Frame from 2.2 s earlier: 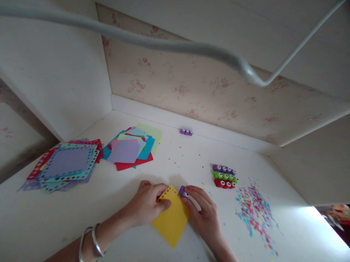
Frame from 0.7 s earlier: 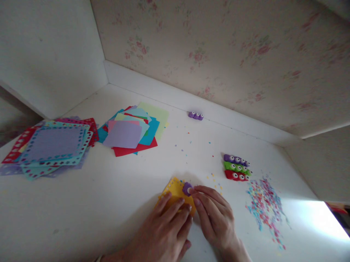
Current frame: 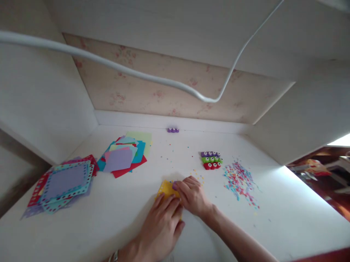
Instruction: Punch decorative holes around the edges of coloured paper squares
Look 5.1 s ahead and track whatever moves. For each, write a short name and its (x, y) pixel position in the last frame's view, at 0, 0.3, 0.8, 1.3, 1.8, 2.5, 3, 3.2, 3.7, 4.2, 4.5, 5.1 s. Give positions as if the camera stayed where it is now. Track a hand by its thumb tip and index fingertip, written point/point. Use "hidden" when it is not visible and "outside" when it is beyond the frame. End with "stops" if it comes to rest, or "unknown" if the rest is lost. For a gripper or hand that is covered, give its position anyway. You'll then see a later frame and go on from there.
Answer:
yellow paper square: (168, 194) (171, 195) (169, 191) (170, 189) (170, 189) (170, 186) (173, 189) (172, 189) (171, 191) (172, 186) stops
purple craft punch: (176, 186) (185, 179) (195, 173) (219, 147) (214, 150) stops
purple craft punch: (177, 130) (177, 130) (177, 130) (177, 130) (177, 130) (177, 129) (183, 147) (184, 167) (186, 190) (187, 183) stops
left hand: (184, 221)/(187, 206) (183, 220)/(187, 211) (171, 214)/(184, 209) (173, 208)/(181, 207) (170, 210)/(179, 207) (169, 201)/(175, 197) (169, 197)/(171, 184) (168, 196)/(170, 183) (164, 195)/(171, 180) (167, 185)/(170, 172) (171, 187)/(173, 181) (171, 189)/(174, 183)
right hand: (177, 186)/(175, 190) (188, 181)/(186, 181) (197, 178)/(194, 175) (220, 146)/(219, 143) (214, 141)/(211, 140) (174, 131)/(175, 128) (181, 146)/(180, 147) (185, 167)/(181, 164) (190, 190)/(182, 185) (192, 182)/(187, 182) (192, 183)/(188, 181) (191, 185)/(186, 184)

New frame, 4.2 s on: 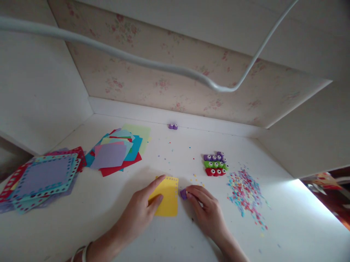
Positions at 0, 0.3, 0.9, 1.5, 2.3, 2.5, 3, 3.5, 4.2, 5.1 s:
purple craft punch: (184, 194) (184, 192) (182, 194) (178, 198) (177, 194) (177, 194) (178, 192) (176, 193) (175, 193) (199, 190)
left hand: (160, 194)/(165, 178) (165, 198)/(168, 189) (165, 199)/(169, 192) (169, 211)/(172, 192) (168, 215)/(172, 205) (170, 217)/(172, 206) (166, 216)/(173, 207) (170, 218)/(173, 208) (166, 217)/(175, 208) (158, 219)/(175, 215)
right hand: (190, 194)/(184, 193) (191, 195)/(185, 193) (188, 198)/(183, 195) (183, 203)/(176, 198) (186, 207)/(178, 200) (187, 207)/(178, 200) (186, 204)/(178, 196) (185, 204)/(177, 196) (182, 198)/(174, 195) (202, 195)/(198, 190)

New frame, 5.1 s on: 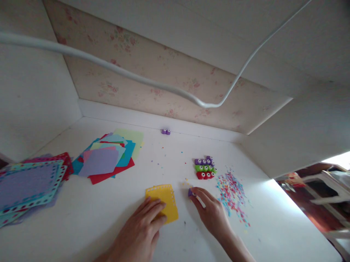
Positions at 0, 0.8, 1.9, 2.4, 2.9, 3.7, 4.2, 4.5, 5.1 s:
yellow paper square: (163, 202) (163, 202) (163, 204) (158, 210) (160, 206) stops
purple craft punch: (191, 193) (206, 156) stops
purple craft punch: (168, 132) (168, 132) (173, 146) (177, 191) (177, 191) (176, 195) stops
left hand: (152, 225)/(169, 220) (153, 221)/(164, 217) (155, 217)/(160, 193) (148, 216)/(159, 189) (155, 200)/(158, 183) stops
right hand: (194, 198)/(190, 193) (206, 154)/(203, 153) (172, 144)/(171, 143) (179, 196)/(173, 187) (182, 193)/(177, 188) (181, 196)/(176, 190) (180, 197)/(175, 192) (180, 198)/(175, 191) (179, 200)/(174, 193)

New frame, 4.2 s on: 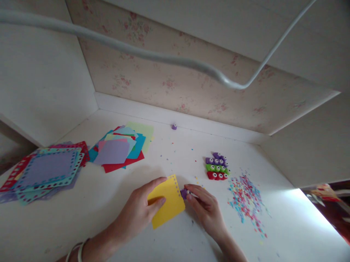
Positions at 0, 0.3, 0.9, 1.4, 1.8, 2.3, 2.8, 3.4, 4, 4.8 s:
purple craft punch: (185, 194) (185, 194) (184, 195) (181, 199) (179, 198) (176, 196) (176, 196) (177, 199) (198, 190) (214, 153)
left hand: (162, 196)/(167, 179) (162, 196)/(165, 180) (162, 197)/(166, 180) (163, 198)/(167, 181) (163, 202)/(168, 184) (169, 215)/(171, 201) (169, 215)/(171, 202) (169, 215)/(173, 205) (164, 212)/(173, 203) (163, 212)/(171, 203)
right hand: (189, 196)/(184, 189) (189, 196)/(184, 189) (187, 198)/(183, 191) (184, 203)/(178, 196) (184, 207)/(178, 197) (185, 208)/(175, 201) (183, 210)/(175, 204) (182, 204)/(175, 199) (202, 195)/(196, 187) (216, 154)/(210, 152)

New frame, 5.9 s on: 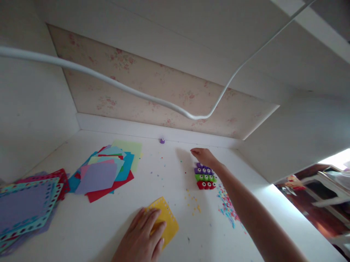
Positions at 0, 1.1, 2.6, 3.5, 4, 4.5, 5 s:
yellow paper square: (163, 221) (152, 225) (155, 219) (155, 222) (155, 222) (154, 215) (153, 216)
purple craft punch: (162, 140) (163, 158) (174, 207) stops
left hand: (156, 235)/(165, 224) (142, 217)/(147, 212) (152, 214)/(154, 208) (153, 217)/(155, 213) (153, 217)/(154, 213) (151, 210)/(152, 210) (152, 210)/(153, 210)
right hand: (194, 153)/(189, 152) (163, 158)/(162, 157) (176, 214)/(175, 206) stops

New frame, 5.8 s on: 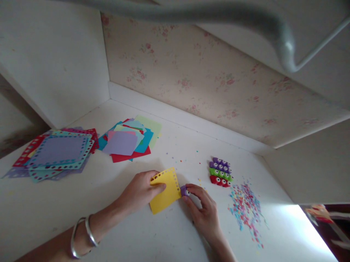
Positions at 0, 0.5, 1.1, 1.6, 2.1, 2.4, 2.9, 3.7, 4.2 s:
yellow paper square: (165, 191) (164, 192) (166, 192) (166, 191) (161, 188) (161, 225) (172, 240) (164, 201) (181, 178)
purple craft punch: (184, 191) (182, 192) (181, 191) (181, 192) (184, 191) (185, 191) (187, 190) (191, 203) (197, 190)
left hand: (164, 185)/(164, 186) (164, 186)/(164, 187) (174, 213)/(174, 196) (170, 208)/(173, 191) (163, 206)/(164, 174) (159, 201)/(162, 170) (169, 233)/(172, 204) (168, 192)/(167, 181) (173, 179)/(177, 176)
right hand: (186, 197)/(185, 191) (184, 199)/(182, 193) (183, 198)/(181, 191) (184, 198)/(183, 191) (186, 195)/(185, 190) (187, 196)/(186, 190) (189, 195)/(188, 189) (193, 206)/(189, 196) (199, 193)/(197, 184)

